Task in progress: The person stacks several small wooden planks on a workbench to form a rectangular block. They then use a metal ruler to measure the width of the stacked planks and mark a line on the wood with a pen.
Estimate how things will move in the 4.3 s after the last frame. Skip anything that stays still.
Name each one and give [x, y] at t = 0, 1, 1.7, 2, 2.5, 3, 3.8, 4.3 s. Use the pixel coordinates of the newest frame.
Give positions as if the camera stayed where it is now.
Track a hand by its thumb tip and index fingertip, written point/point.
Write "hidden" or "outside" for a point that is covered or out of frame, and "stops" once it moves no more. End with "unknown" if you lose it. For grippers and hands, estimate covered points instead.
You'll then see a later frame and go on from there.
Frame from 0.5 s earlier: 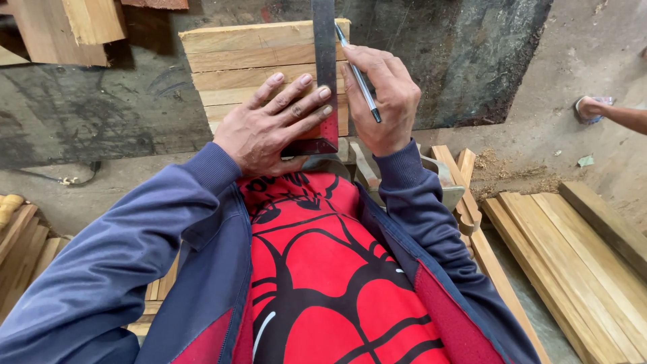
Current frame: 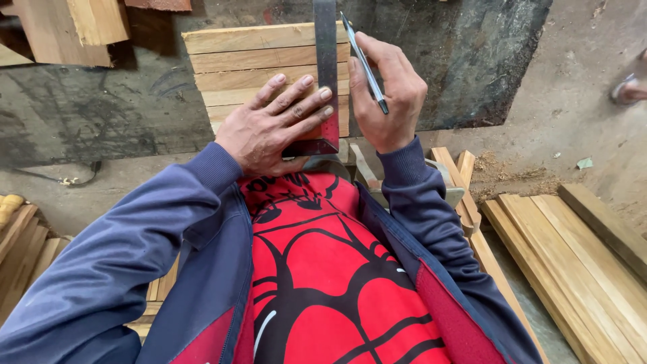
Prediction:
metal try square ruler: [326, 60] [325, 62] [329, 61] [328, 64] [329, 64] [325, 54] [231, 116] [228, 79]
silver and black pen: [365, 65] [359, 104] [363, 158] [362, 171] [379, 177] [355, 154] [291, 202] [266, 55]
left hand: [313, 163]/[331, 108] [314, 163]/[331, 108] [310, 161]/[331, 109] [311, 160]/[332, 108] [308, 161]/[332, 109] [304, 158]/[329, 119] [226, 202]/[220, 199] [256, 171]/[250, 166]
right hand: [356, 59]/[357, 40] [352, 99]/[348, 83] [353, 153]/[352, 140] [354, 168]/[352, 154] [373, 165]/[361, 164] [334, 147]/[330, 146] [260, 194]/[263, 182] [241, 72]/[241, 39]

